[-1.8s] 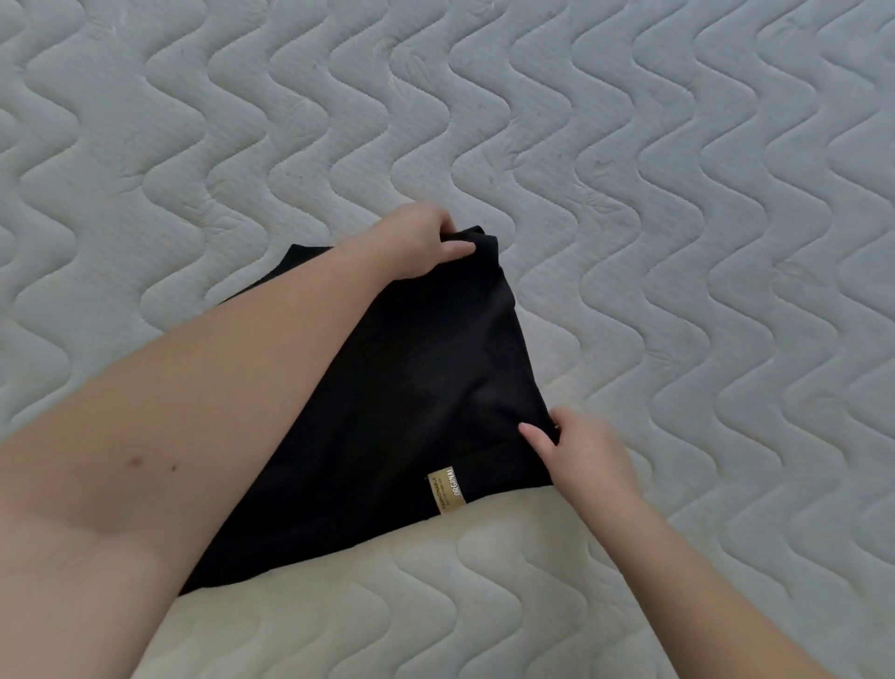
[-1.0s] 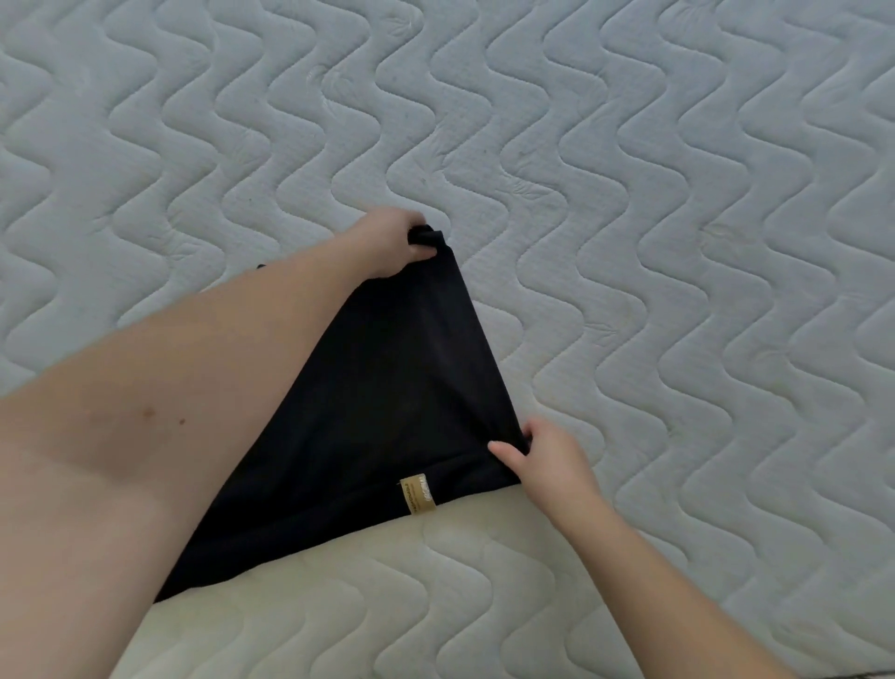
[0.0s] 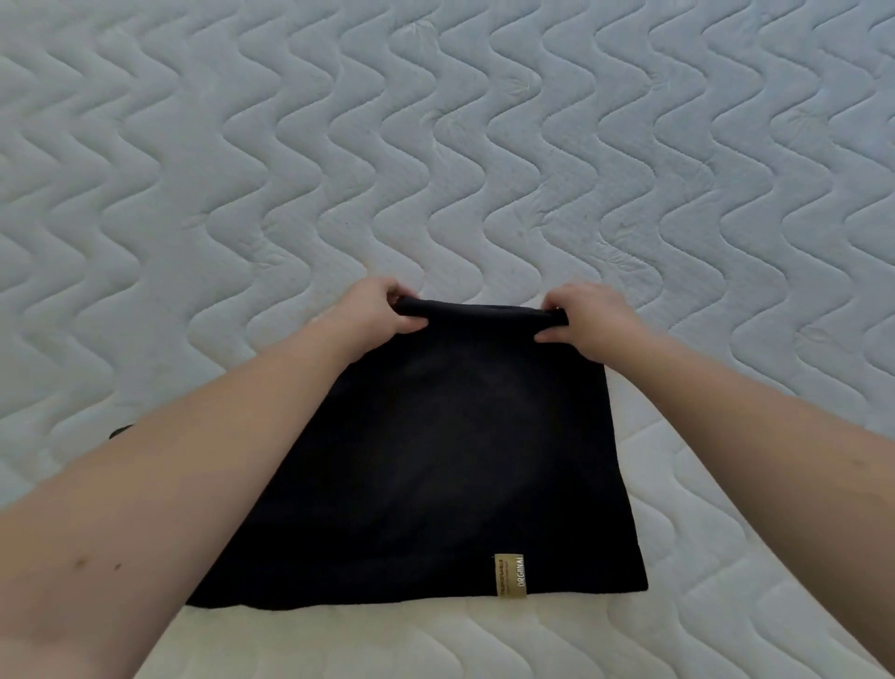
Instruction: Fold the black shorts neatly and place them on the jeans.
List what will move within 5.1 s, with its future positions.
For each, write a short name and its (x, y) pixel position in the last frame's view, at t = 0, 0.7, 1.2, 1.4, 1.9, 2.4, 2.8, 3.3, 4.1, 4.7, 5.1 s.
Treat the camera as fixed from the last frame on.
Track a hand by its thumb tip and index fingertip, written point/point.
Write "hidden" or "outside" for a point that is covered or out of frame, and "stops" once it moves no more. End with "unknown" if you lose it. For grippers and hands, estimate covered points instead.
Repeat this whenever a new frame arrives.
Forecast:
black shorts: (413, 462) (422, 494) (380, 498) (380, 492) (464, 492) (536, 492) (525, 501) (413, 553) (399, 492) (384, 489) (418, 398)
left hand: (425, 324)/(417, 307) (399, 451)/(427, 404) (435, 474)/(434, 424) (425, 485)/(423, 427) (520, 502)/(520, 441) (581, 516)/(593, 458) (585, 499)/(596, 461) (355, 388)/(416, 382) (326, 427)/(323, 421) (330, 430)/(322, 391) (328, 359)/(320, 286)
right hand: (533, 334)/(541, 312) (606, 421)/(560, 386) (598, 394)/(618, 390) (560, 403)/(598, 416) (686, 432)/(695, 439) (773, 467)/(777, 434) (773, 488)/(762, 449) (456, 441)/(422, 401) (500, 413)/(547, 375) (465, 411)/(474, 387) (570, 349)/(579, 315)

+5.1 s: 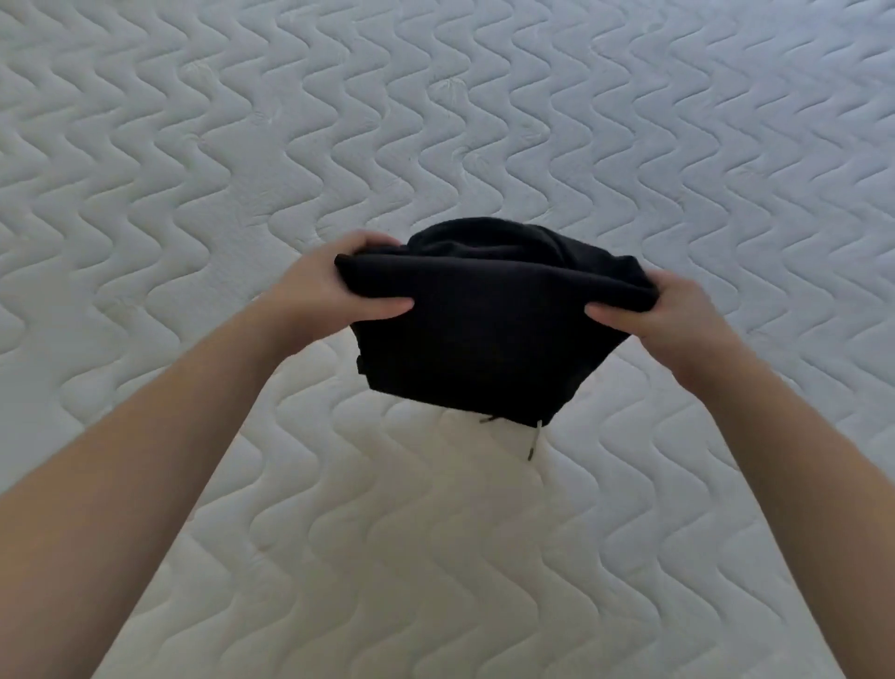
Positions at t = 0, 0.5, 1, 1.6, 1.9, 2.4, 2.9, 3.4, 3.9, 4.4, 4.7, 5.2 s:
black shorts: (492, 319) (512, 372) (505, 400) (505, 389) (509, 385) (509, 386) (506, 384) (514, 391) outside hidden hidden hidden
left hand: (409, 309)/(406, 257) (408, 424)/(433, 388) (447, 378)/(410, 358) (452, 352)/(440, 351) (462, 336)/(435, 336) (445, 342)/(434, 327) (444, 318)/(405, 327) (463, 366)/(447, 349) (751, 508)/(669, 404) unknown
right hand: (583, 312)/(590, 287) (604, 446)/(588, 410) (588, 392)/(614, 380) (566, 358)/(584, 352) (573, 353)/(592, 344) (583, 350)/(597, 331) (584, 338)/(593, 356) (586, 361)/(588, 353) outside unknown

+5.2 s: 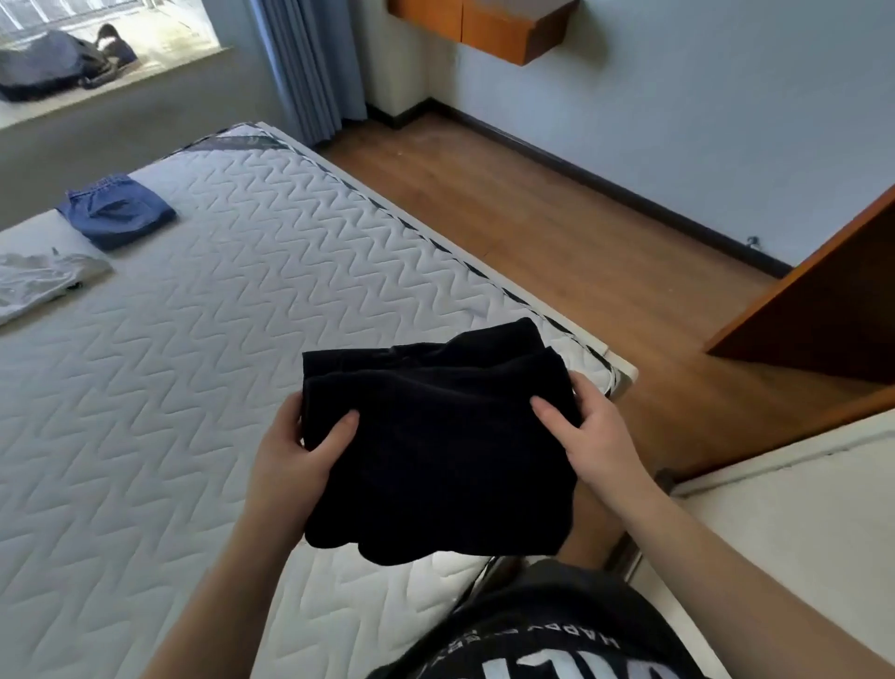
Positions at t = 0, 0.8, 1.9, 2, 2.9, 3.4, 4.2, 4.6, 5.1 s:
black shorts: (439, 445) (646, 283) (681, 202) (698, 187) (721, 97) (622, 40) outside outside outside
left hand: (354, 413)/(339, 389) (603, 254)/(585, 241) (647, 172)/(629, 169) (665, 159)/(646, 157) (686, 76)/(668, 81) (584, 19)/(565, 26) outside outside outside
right hand: (530, 397)/(538, 369) (696, 261)/(697, 244) (729, 185)/(732, 174) (740, 171)/(741, 161) (750, 74)/(738, 73) (646, 16)/(646, 2) outside outside outside

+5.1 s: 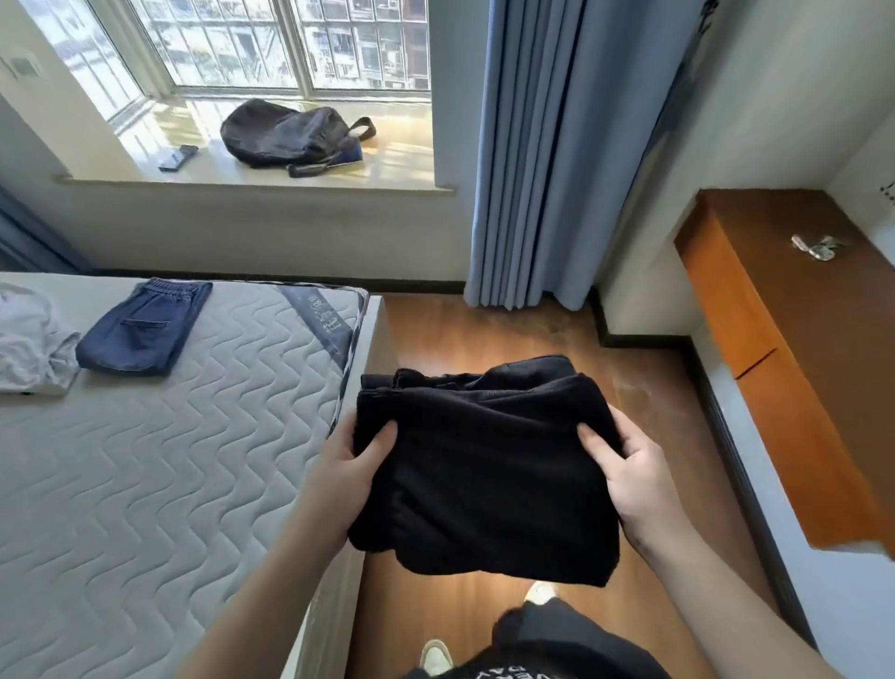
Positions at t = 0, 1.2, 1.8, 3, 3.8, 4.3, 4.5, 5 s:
black shorts: (485, 473) (461, 179) (424, 115) (285, 96) (202, 100) (146, 154) (139, 185) (137, 270)
left hand: (395, 421)/(394, 403) (408, 165)/(405, 159) (377, 109)/(372, 111) (239, 100)/(233, 96) (167, 107)/(162, 122) (122, 174)/(109, 183) (113, 206)/(101, 213) (115, 301)/(99, 305)
right hand: (579, 424)/(577, 400) (496, 154)/(494, 142) (450, 94)/(445, 84) (294, 81)/(285, 73) (196, 91)/(184, 85) (137, 141)/(118, 135) (134, 172)/(119, 170) (151, 253)/(142, 255)

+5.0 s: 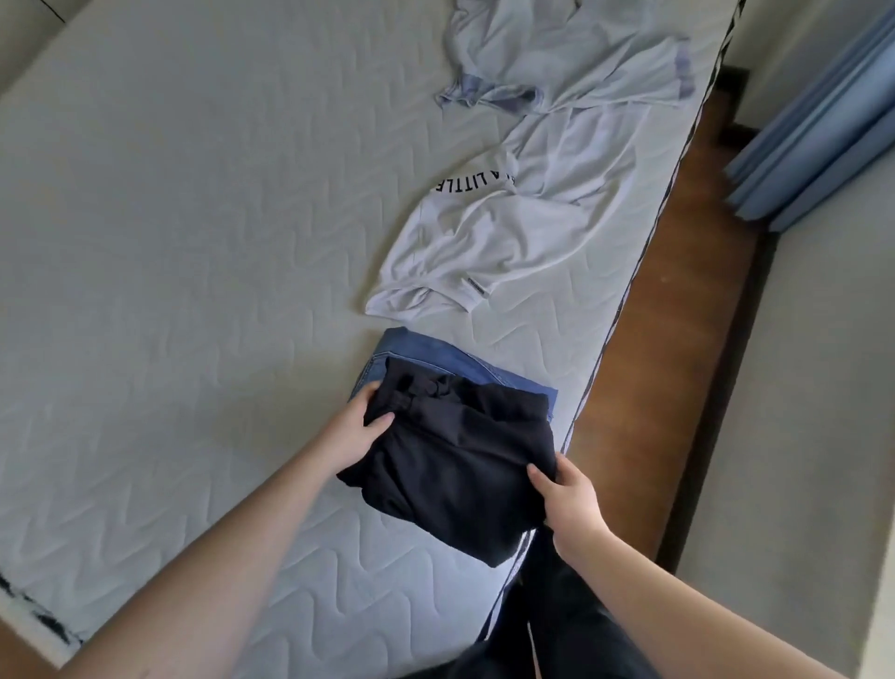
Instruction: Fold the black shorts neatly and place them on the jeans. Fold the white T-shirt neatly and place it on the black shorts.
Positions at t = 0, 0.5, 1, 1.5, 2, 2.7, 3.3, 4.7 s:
black shorts: (454, 455) (441, 421) (439, 418) (439, 422) stops
left hand: (392, 416)/(394, 389) (407, 405)/(389, 376) (391, 414)/(384, 401) (385, 418)/(363, 402) (431, 425)/(424, 382) (395, 457)/(390, 411) (437, 483)/(415, 367) (834, 154)/(776, 108)
right hand: (527, 470)/(524, 452) (493, 397)/(509, 392) (502, 419)/(514, 430) (488, 466)/(509, 469) (442, 431)/(462, 387) (476, 446)/(493, 395) (658, 454)/(662, 346) outside

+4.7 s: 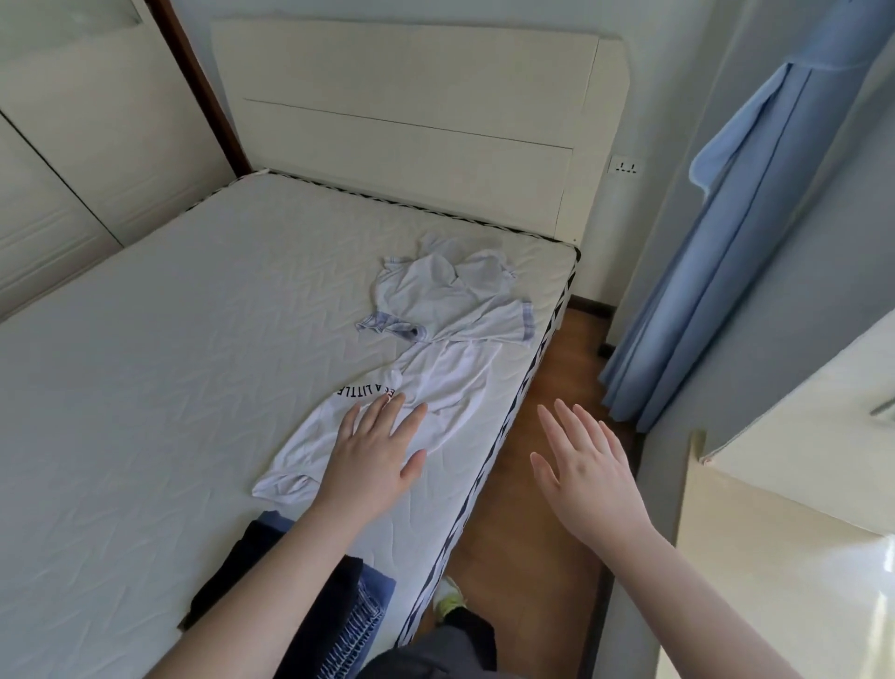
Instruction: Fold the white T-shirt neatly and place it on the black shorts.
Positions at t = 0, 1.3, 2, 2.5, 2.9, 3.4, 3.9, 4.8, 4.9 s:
white T-shirt with black lettering: (399, 399) (399, 399) (399, 399) (395, 413) (355, 401) (336, 406) (339, 403) (320, 345) (317, 342)
left hand: (418, 451)/(416, 415) (356, 364)/(339, 359) (394, 428)/(373, 407) (378, 433)/(375, 425) (311, 410)/(306, 403) (348, 409)/(347, 416) (378, 429)/(382, 431) (290, 350)/(258, 349) (285, 346)/(246, 342)
right hand: (535, 453)/(545, 405) (425, 333)/(413, 315) (434, 377)/(414, 361) (430, 384)/(428, 377) (374, 373)/(380, 377) (370, 372)/(372, 378) (379, 367)/(378, 371) (352, 316)/(343, 318) (343, 305)/(337, 310)

